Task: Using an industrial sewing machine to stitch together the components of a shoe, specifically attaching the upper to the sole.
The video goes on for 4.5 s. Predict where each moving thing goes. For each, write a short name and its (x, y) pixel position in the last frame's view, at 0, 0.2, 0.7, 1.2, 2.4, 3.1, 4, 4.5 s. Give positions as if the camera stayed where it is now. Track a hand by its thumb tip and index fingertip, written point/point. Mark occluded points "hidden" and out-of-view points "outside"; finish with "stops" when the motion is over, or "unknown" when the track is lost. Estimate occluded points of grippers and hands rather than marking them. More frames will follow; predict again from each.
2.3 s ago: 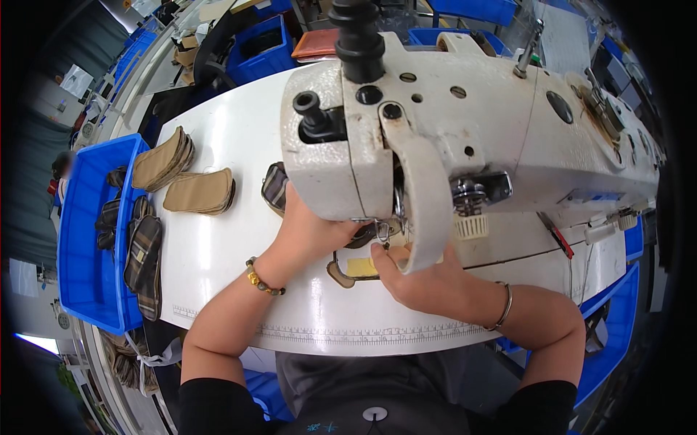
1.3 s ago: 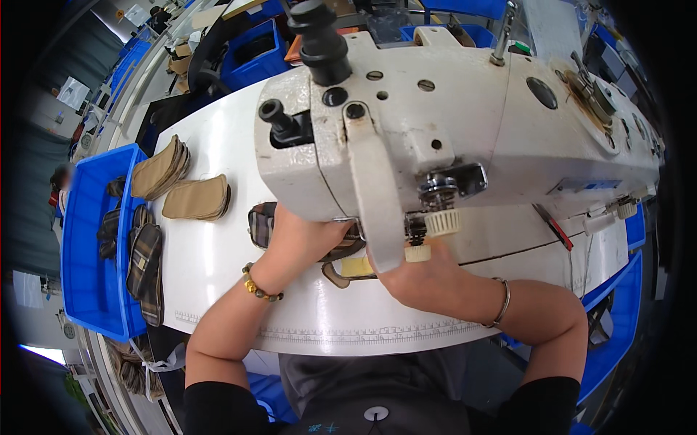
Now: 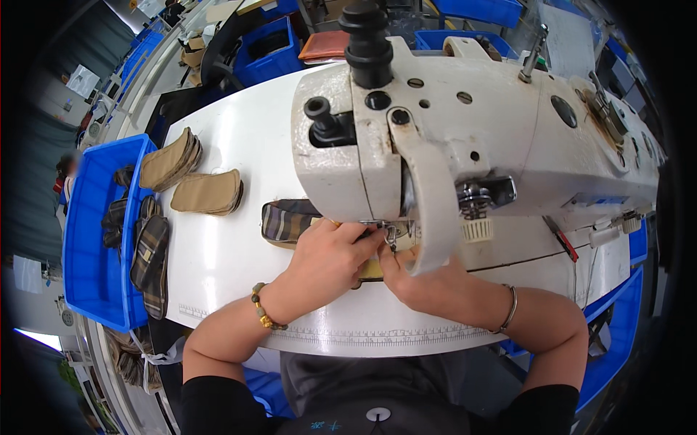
plaid shoe piece with tan lining: (314, 224) (314, 223) (314, 215) (319, 226) (336, 260) (321, 250) (326, 257) (334, 270)
left hand: (357, 260)/(381, 236) (354, 254)/(374, 232) (341, 235)/(349, 220) (331, 210)/(349, 193) (370, 252)/(375, 236) (357, 253)/(377, 237) (362, 244)/(378, 230) (353, 243)/(360, 232)
right hand: (402, 266)/(390, 244) (401, 265)/(389, 242) (384, 240)/(390, 240) (384, 241)/(379, 233) (396, 262)/(407, 265) (403, 270)/(396, 257) (399, 265)/(388, 245) (394, 275)/(403, 272)

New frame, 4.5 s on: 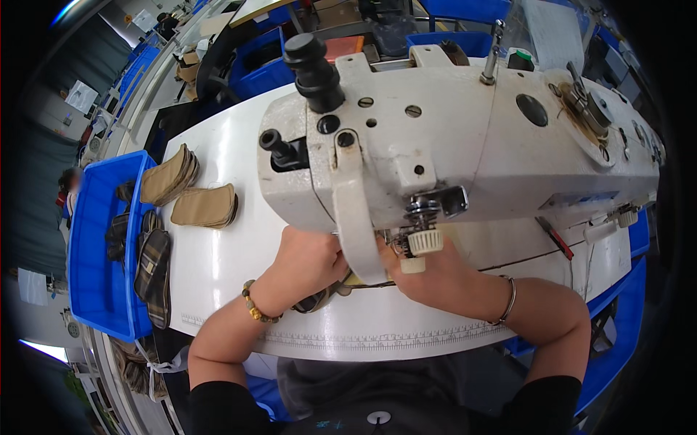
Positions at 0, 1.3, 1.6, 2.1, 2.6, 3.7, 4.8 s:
plaid shoe piece with tan lining: (327, 277) (338, 292) (338, 289) (339, 288) (340, 288) (354, 285) (352, 273)
left hand: (345, 251)/(350, 240) (353, 252)/(355, 248) (341, 236)/(341, 225) (339, 273)/(348, 274) (352, 257)/(352, 245) (358, 271)/(365, 260) (354, 274)/(366, 264)
right hand: (387, 281)/(395, 277) (387, 276)/(396, 275) (393, 274)/(399, 273) (389, 270)/(398, 268) (390, 274)/(393, 271) (385, 303)/(392, 291) (391, 306)/(388, 286)

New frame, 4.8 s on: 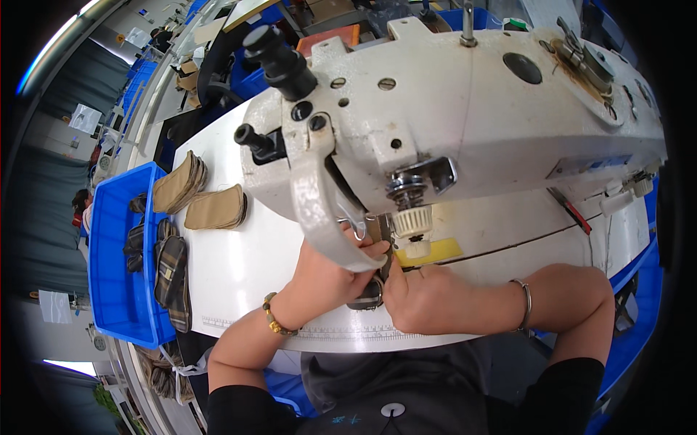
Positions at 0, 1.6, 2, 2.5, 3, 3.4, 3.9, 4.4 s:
plaid shoe piece with tan lining: (366, 263) (362, 243) (366, 240) (367, 239) (369, 236) (357, 226) stops
left hand: (368, 264)/(379, 252) (366, 281)/(376, 266) (359, 274)/(370, 260) (364, 271)/(373, 258) (375, 280)/(382, 269) (381, 256)/(383, 242) (359, 249)/(368, 230) (365, 254)/(373, 240)
right hand: (408, 294)/(403, 273) (398, 293)/(403, 279) (401, 292)/(402, 277) (403, 291)/(398, 275) (405, 300)/(397, 284) (402, 281)/(405, 275) (400, 272)/(400, 265) (401, 276)/(401, 269)

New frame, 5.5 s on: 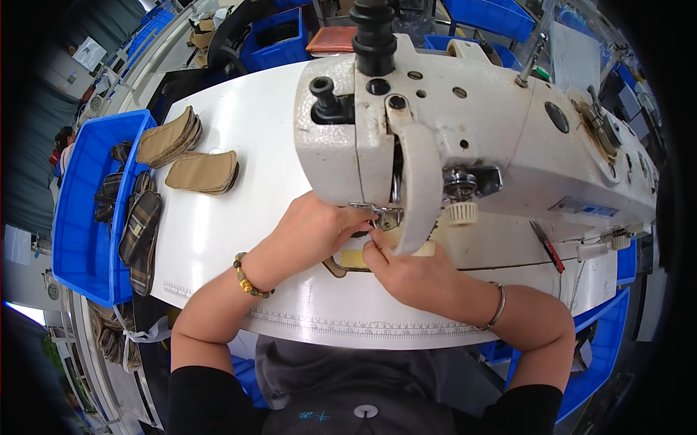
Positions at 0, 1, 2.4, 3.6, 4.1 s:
plaid shoe piece with tan lining: (348, 212) (316, 182) (304, 189) (317, 207) (310, 211)
left hand: (359, 229)/(367, 217) (339, 235)/(361, 215) (346, 236)/(360, 222) (344, 231)/(354, 219) (344, 222)/(343, 219)
right hand: (381, 260)/(374, 247) (390, 238)/(399, 232) (392, 255)/(380, 237) (391, 272)/(397, 268) (384, 240)/(376, 229)

